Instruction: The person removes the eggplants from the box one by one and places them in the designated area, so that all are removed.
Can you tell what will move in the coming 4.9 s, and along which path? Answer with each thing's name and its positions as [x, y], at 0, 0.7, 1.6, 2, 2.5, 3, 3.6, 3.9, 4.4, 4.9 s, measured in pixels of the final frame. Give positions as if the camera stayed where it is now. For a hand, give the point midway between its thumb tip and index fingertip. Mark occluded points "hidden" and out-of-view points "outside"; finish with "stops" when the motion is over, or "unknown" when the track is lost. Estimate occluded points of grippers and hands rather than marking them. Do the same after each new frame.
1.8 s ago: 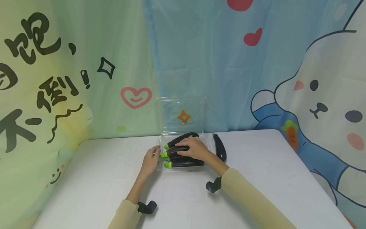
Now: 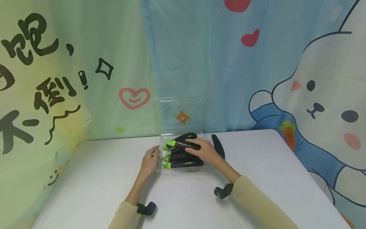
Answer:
dark purple eggplant: [185, 146] [196, 144] [210, 141] [221, 137] [228, 138] [230, 142] stops
right hand: [190, 143] [201, 142] [213, 137] [223, 134] [230, 133] [233, 136] [233, 138] stops

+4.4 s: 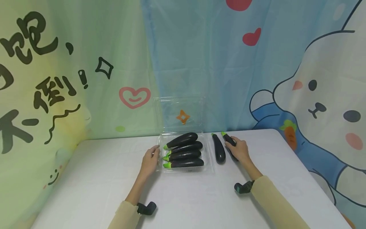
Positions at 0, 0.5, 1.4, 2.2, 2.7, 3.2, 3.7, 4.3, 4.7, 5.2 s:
right hand: [233, 139] [233, 139] [233, 135] [207, 138] [197, 144] [188, 144] [185, 142] [185, 140] stops

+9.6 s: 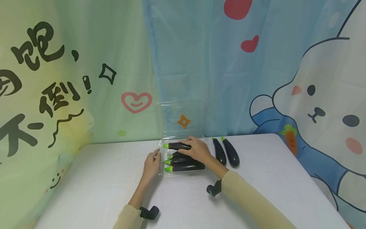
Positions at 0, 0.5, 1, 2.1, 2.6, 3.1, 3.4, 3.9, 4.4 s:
dark purple eggplant: [182, 146] [184, 145] [187, 143] [197, 139] [205, 136] [225, 136] [236, 137] [245, 144] [243, 148]
right hand: [183, 145] [186, 143] [188, 141] [200, 137] [208, 135] [227, 133] [239, 134] [248, 139] [246, 142]

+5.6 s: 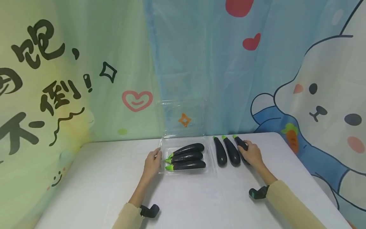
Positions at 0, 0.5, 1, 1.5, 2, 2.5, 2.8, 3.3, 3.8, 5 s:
right hand: [245, 142] [245, 143] [245, 143] [246, 139] [234, 135] [211, 146] [202, 155] [193, 161] [188, 162] [183, 162]

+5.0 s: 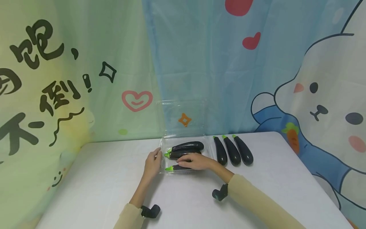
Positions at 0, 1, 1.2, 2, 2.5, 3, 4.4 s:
dark purple eggplant: [185, 167] [185, 166] [184, 165] [184, 159] [185, 160] [185, 159] [195, 157]
right hand: [183, 161] [181, 164] [181, 162] [183, 153] [182, 155] [183, 155] [194, 155]

